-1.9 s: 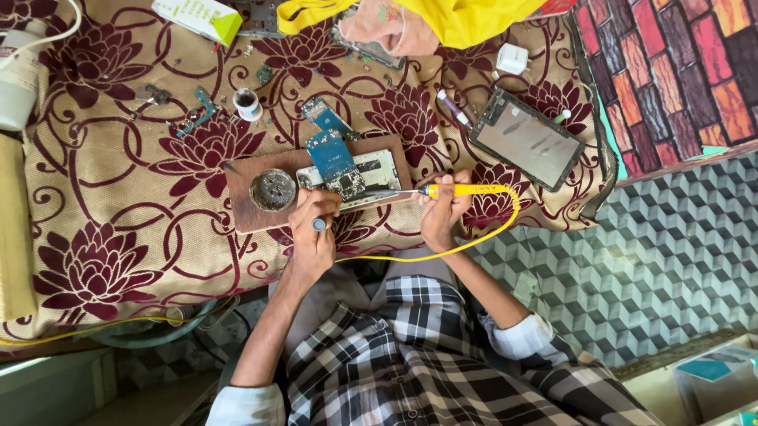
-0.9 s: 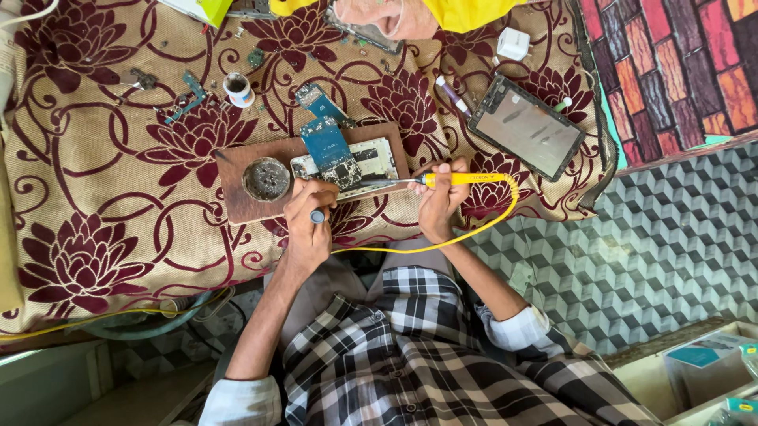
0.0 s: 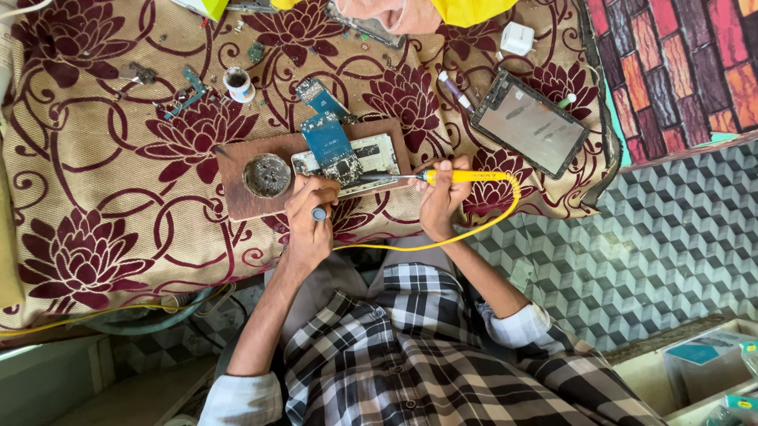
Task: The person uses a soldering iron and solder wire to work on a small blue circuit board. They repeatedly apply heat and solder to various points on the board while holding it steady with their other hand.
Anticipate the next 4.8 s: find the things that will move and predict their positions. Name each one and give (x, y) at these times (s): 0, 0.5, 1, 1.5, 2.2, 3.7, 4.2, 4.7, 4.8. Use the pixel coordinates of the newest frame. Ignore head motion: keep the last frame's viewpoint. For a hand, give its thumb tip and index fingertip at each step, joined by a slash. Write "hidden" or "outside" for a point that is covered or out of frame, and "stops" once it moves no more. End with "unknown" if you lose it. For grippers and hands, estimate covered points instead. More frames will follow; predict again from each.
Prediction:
yellow soldering iron: (438, 176) (439, 180) (438, 174) (441, 173) (441, 164) stops
orange screwdriver with blue-grey cap: (320, 211) (322, 213) (322, 211) (319, 210) (293, 205) (296, 113) (297, 213) (296, 222) (301, 230)
large blue circuit board: (332, 148) (332, 148) (332, 148) (332, 148) (332, 148) (338, 129) (342, 173) stops
left hand: (326, 196)/(330, 201) (329, 197)/(331, 201) (330, 198)/(333, 199) (329, 197)/(330, 201) (307, 207)/(314, 204) (319, 118)/(313, 143) (314, 192)/(324, 223) (317, 214)/(283, 194) (312, 216)/(297, 193)
right hand: (443, 163)/(442, 172) (442, 164)/(442, 173) (442, 162)/(441, 171) (450, 161)/(445, 165) (442, 167)/(442, 156) (454, 165)/(448, 152) stops

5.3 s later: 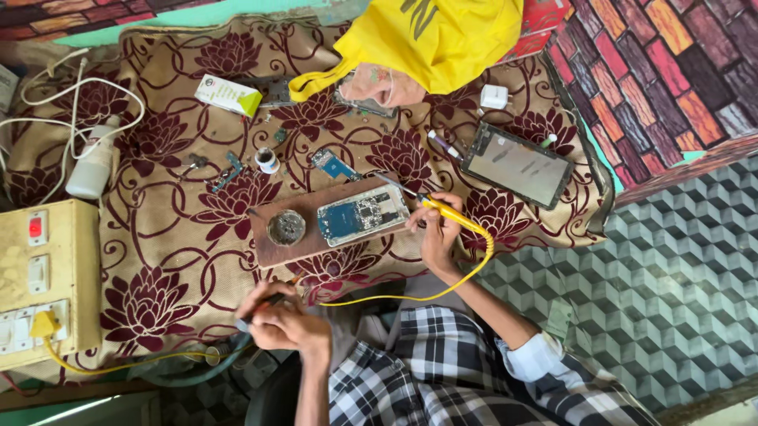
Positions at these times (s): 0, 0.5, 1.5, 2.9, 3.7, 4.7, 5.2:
yellow soldering iron: (436, 206) (379, 234) (340, 227) (348, 235) (357, 225) (353, 237) (465, 194)
orange screwdriver with blue-grey cap: (261, 310) (260, 247) (269, 245) (265, 244) (268, 243) (267, 243) (274, 257)
left hand: (256, 309)/(263, 284) (263, 250)/(281, 264) (308, 246)/(270, 237) (310, 244)/(278, 242) (311, 249)/(279, 257) (312, 247)/(270, 239) (279, 257)/(296, 243)
right hand: (433, 207)/(434, 197) (374, 239)/(379, 225) (324, 229)/(330, 222) (336, 226)/(339, 225) (342, 223)/(346, 221) (341, 232)/(345, 230) (469, 193)/(464, 187)

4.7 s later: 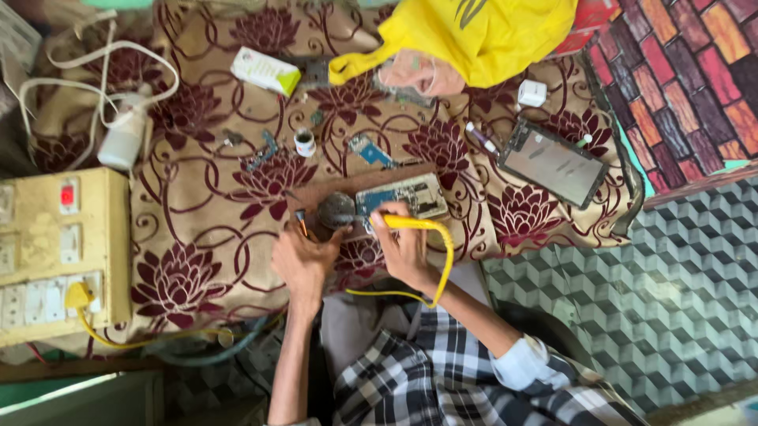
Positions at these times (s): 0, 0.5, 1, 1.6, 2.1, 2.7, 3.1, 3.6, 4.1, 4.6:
yellow soldering iron: (391, 221) (503, 183) (494, 187) (488, 192) (482, 191) (478, 186) (461, 162) (471, 179) (474, 188) (460, 154)
orange screwdriver with blue-grey cap: (302, 224) (319, 238) (369, 203) (370, 222) (371, 224) (375, 226) (376, 225) (376, 226) (377, 228) (388, 238)
left hand: (347, 229)/(304, 219) (324, 238)/(340, 225) (375, 199)/(380, 199) (377, 213)/(380, 215) (380, 220)/(383, 210) (382, 219)/(391, 210) (381, 227)/(390, 211) (382, 230)/(392, 213) (383, 224)/(392, 216) (388, 238)/(400, 221)
right hand: (379, 216)/(383, 213) (509, 182)/(502, 176) (497, 180)/(487, 186) (495, 183)/(487, 183) (483, 183)/(477, 187) (471, 174)/(475, 182) (444, 156)/(449, 166) (460, 169)/(469, 181) (469, 174)/(472, 190) (451, 147)/(461, 163)

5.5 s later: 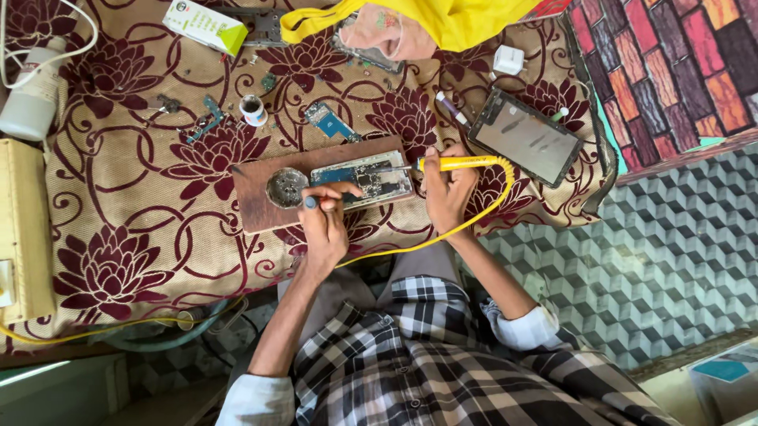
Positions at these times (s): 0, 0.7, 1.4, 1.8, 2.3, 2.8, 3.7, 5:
orange screwdriver with blue-grey cap: (316, 201) (309, 195) (329, 202) (331, 204) (336, 206) stops
left hand: (322, 193)/(333, 194) (319, 187)/(326, 190) (338, 196)/(341, 195) (339, 197)/(342, 196) (342, 200)/(346, 198) stops
right hand: (428, 156)/(434, 170) (429, 163)/(434, 179) (432, 168)/(437, 179) (428, 156)/(431, 170) (430, 140)/(430, 159) (445, 149)/(439, 153) (432, 153)/(435, 168) (435, 153)/(434, 170)

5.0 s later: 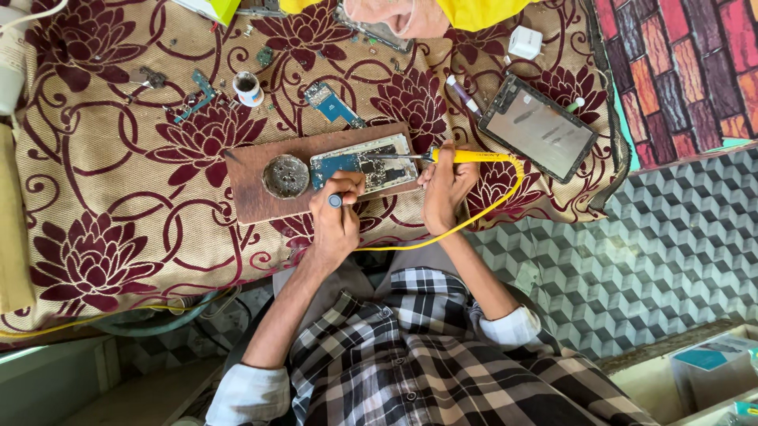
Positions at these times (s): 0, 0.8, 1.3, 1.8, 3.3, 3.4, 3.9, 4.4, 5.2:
yellow soldering iron: (445, 156) (449, 142) (464, 163) (456, 179) stops
right hand: (446, 143)/(442, 161) (443, 130)/(441, 140) (474, 147)/(468, 160) (463, 167)/(455, 172) (454, 165)/(449, 174) (454, 165)/(451, 176) (453, 165)/(452, 180) (454, 165)/(454, 181) (460, 164)/(456, 176)

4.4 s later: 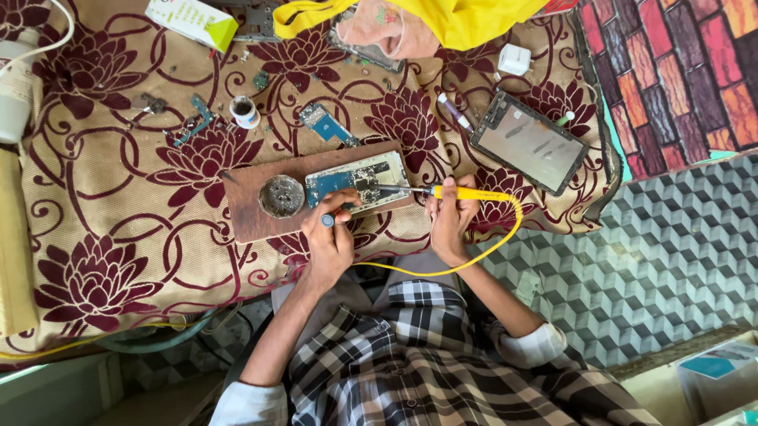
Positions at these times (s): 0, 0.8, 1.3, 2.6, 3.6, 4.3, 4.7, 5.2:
orange screwdriver with blue-grey cap: (333, 217) (337, 219) (338, 220) (340, 220) (362, 222) (308, 190) stops
left hand: (336, 209)/(348, 199) (338, 212)/(352, 199) (340, 212)/(352, 200) (340, 216)/(353, 199) (356, 227)/(375, 211) (227, 389)/(197, 382) (186, 323)/(148, 338) (197, 304)/(170, 322)

